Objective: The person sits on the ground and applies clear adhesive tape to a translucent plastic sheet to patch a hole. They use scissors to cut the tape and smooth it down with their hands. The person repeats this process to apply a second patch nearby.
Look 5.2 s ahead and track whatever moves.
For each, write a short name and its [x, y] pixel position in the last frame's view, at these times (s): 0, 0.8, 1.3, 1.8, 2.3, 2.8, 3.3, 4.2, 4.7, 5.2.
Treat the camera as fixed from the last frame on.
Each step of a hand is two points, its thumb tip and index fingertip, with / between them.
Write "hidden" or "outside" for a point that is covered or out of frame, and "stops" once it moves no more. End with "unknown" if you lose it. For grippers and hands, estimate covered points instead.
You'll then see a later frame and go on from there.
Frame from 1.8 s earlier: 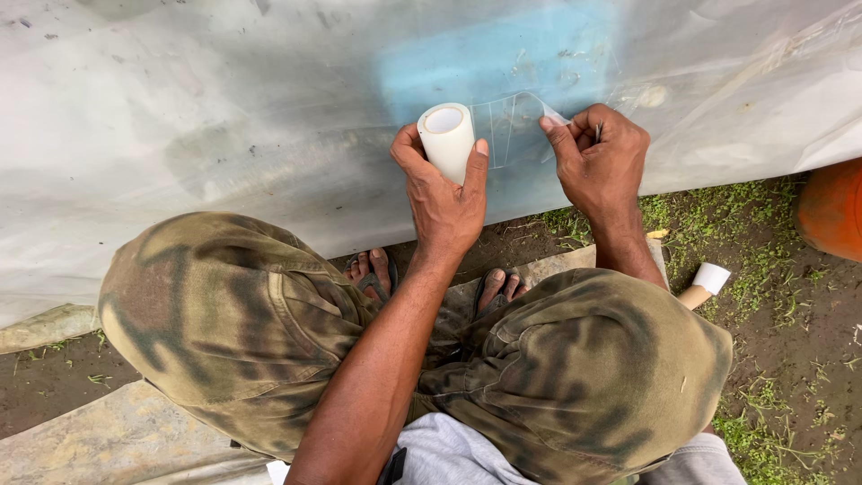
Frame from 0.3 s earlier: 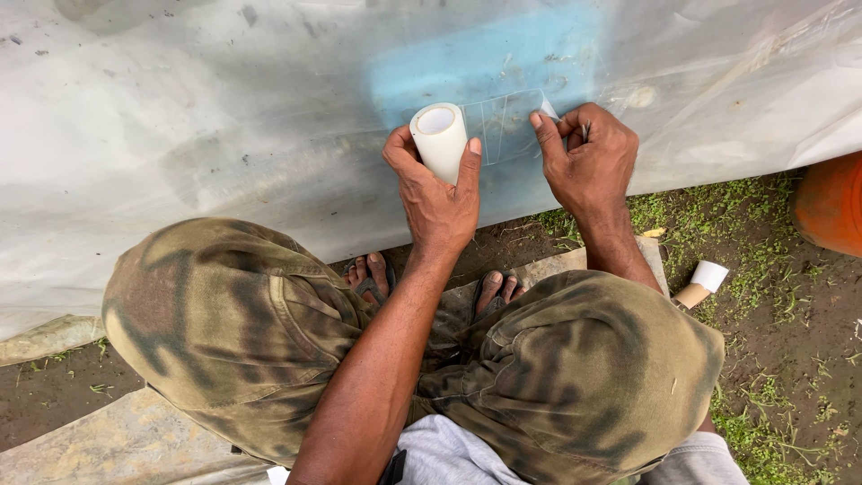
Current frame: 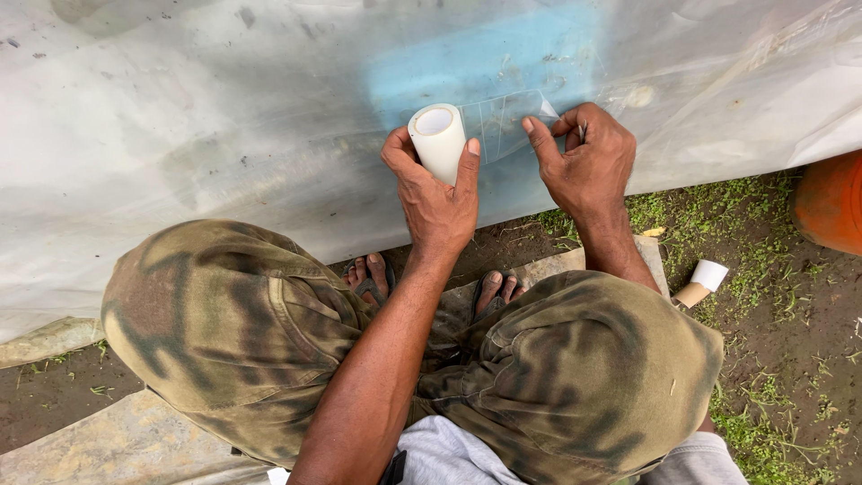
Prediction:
right hand: [531, 124]/[559, 137] [524, 121]/[564, 142] [542, 116]/[565, 135] [564, 111]/[582, 131] [518, 121]/[590, 110] [558, 96]/[596, 110] [521, 108]/[598, 93] [513, 122]/[597, 89] [518, 131]/[602, 92] [536, 135]/[620, 102]

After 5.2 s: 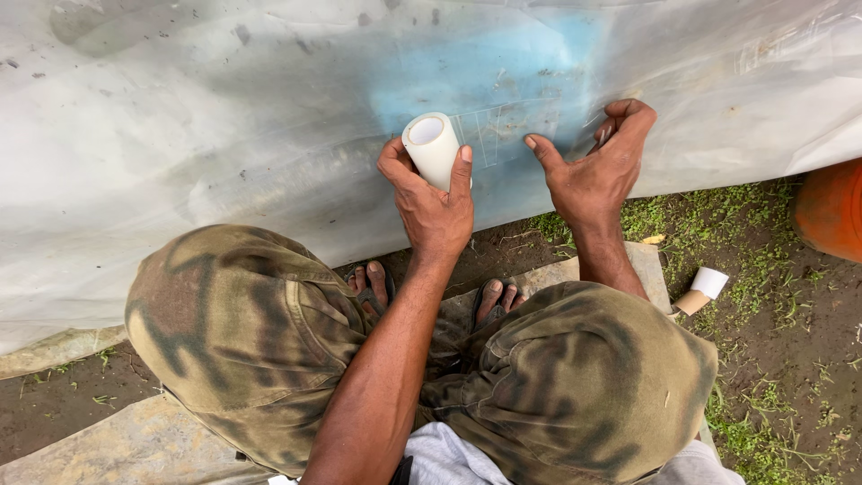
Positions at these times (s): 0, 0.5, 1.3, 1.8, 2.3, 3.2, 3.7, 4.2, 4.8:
right hand: [529, 139]/[611, 106] [544, 142]/[610, 115] [544, 140]/[610, 99] [521, 129]/[587, 96] [499, 131]/[560, 95] [492, 117]/[557, 74] [498, 100]/[542, 85] [506, 95]/[545, 72] [494, 104]/[546, 78]

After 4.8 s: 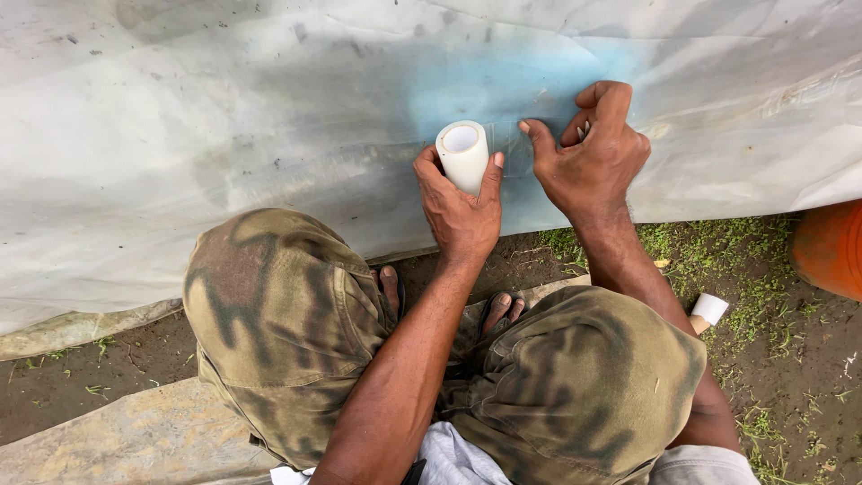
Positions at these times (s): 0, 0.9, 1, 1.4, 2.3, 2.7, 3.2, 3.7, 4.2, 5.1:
right hand: [526, 120]/[581, 100] [514, 113]/[570, 100] [513, 113]/[569, 101] [509, 140]/[563, 116] [528, 154]/[593, 149] [542, 156]/[611, 158] [549, 162]/[615, 156] [532, 164]/[603, 155] [520, 166]/[585, 150] [513, 161]/[571, 146]

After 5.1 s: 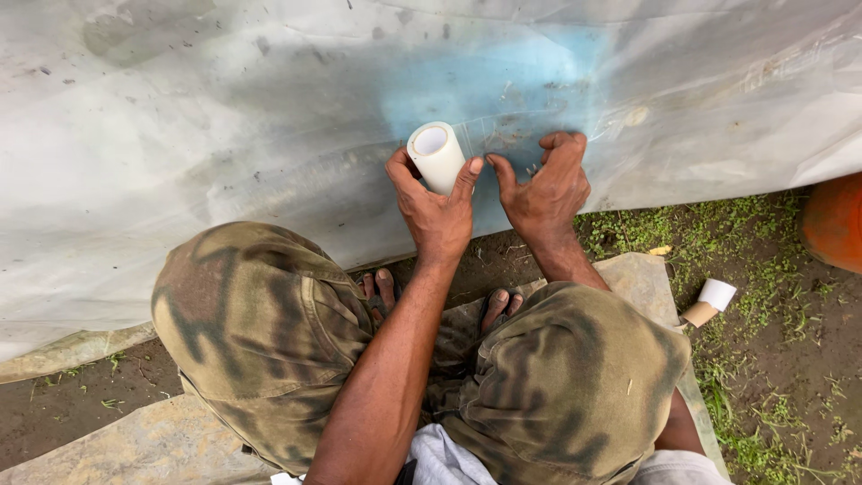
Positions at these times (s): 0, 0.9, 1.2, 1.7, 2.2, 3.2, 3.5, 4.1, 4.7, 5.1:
green-handled scissors: hidden hidden hidden hidden hidden [522, 276] [528, 272] [523, 271] [526, 275] [516, 257]
left hand: [480, 160]/[416, 148] [485, 167]/[431, 146] [488, 164]/[432, 145] [487, 161]/[430, 135] [486, 159]/[430, 137] [464, 156]/[423, 138] stops
right hand: [491, 157]/[546, 138] [497, 161]/[538, 132] [495, 145]/[536, 118] [491, 117]/[538, 105] [488, 108]/[537, 103] [508, 308]/[510, 292] [509, 309]/[513, 293] [517, 300]/[523, 284] [535, 283]/[543, 268] [551, 258]/[558, 258]

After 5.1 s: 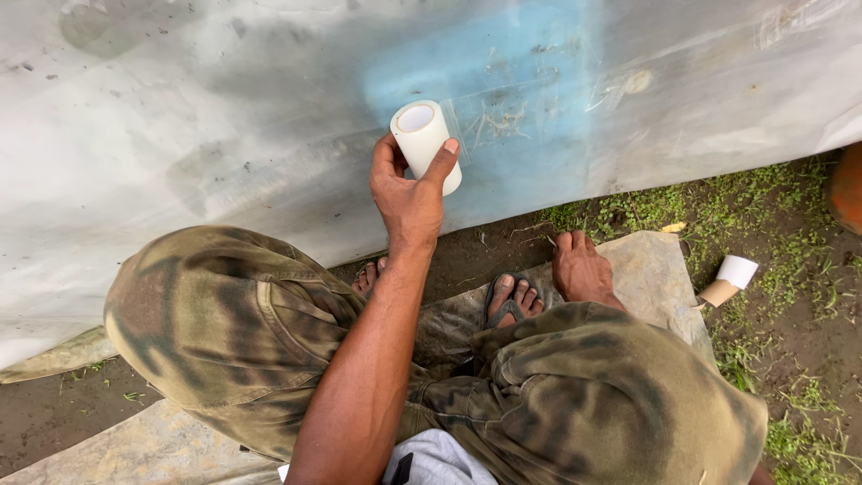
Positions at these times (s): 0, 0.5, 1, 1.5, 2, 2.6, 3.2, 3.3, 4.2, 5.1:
roll of clear tape: [426, 143] [443, 150] [460, 148] [457, 146] [456, 145] [455, 139] [447, 140] [447, 141] [430, 152] outside
green-handled scissors: [518, 245] [503, 216] [498, 217] [490, 203] [487, 198] [486, 193] [479, 179] [478, 176] [502, 132] outside
left hand: [450, 146]/[410, 130] [447, 144]/[413, 127] [448, 143]/[415, 125] [444, 143]/[412, 124] [444, 143]/[418, 125] [444, 140]/[419, 121] [446, 141]/[424, 123] [446, 142]/[424, 123] [434, 148]/[409, 129] [700, 275]/[691, 231]
right hand: [554, 245]/[562, 245] [483, 243]/[468, 210] [481, 242]/[466, 214] [469, 227]/[460, 199] [466, 223]/[458, 197] [467, 220]/[458, 192] [464, 205]/[458, 175] [464, 204]/[459, 174] [485, 157]/[496, 131] [759, 288]/[795, 295]

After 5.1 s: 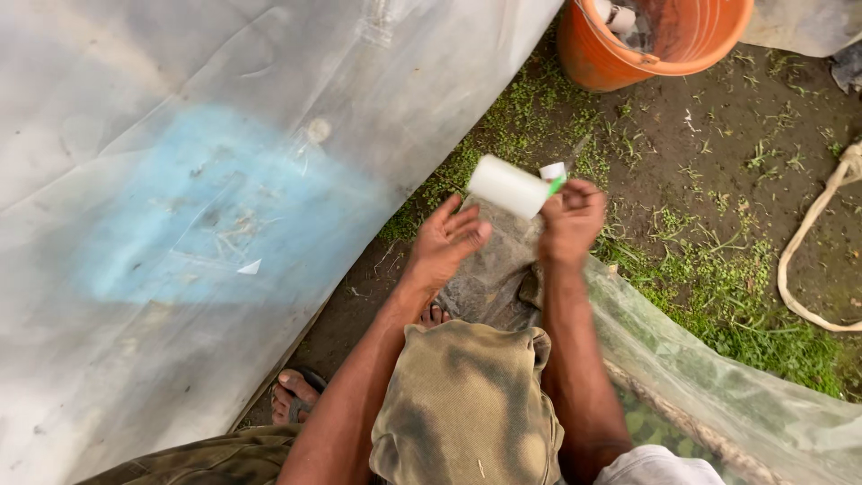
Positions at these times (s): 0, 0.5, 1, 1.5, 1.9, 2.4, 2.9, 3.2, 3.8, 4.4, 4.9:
roll of clear tape: [508, 186] [623, 194] [566, 223] [476, 269] stops
green-handled scissors: [559, 181] [652, 177] [491, 260] [293, 363] [293, 363] [293, 363] [293, 363] [293, 363] [293, 363] hidden hidden
left hand: [486, 230]/[465, 192] [354, 275]/[368, 259] [125, 296]/[137, 288] [158, 306]/[141, 283] [136, 277]/[159, 271] [116, 275]/[145, 258] [114, 270]/[145, 255] [99, 269]/[148, 251] [94, 271]/[133, 248] [89, 269]/[86, 240] [128, 272]/[55, 243]
right hand: [547, 193]/[573, 178] [659, 184]/[699, 182] unknown

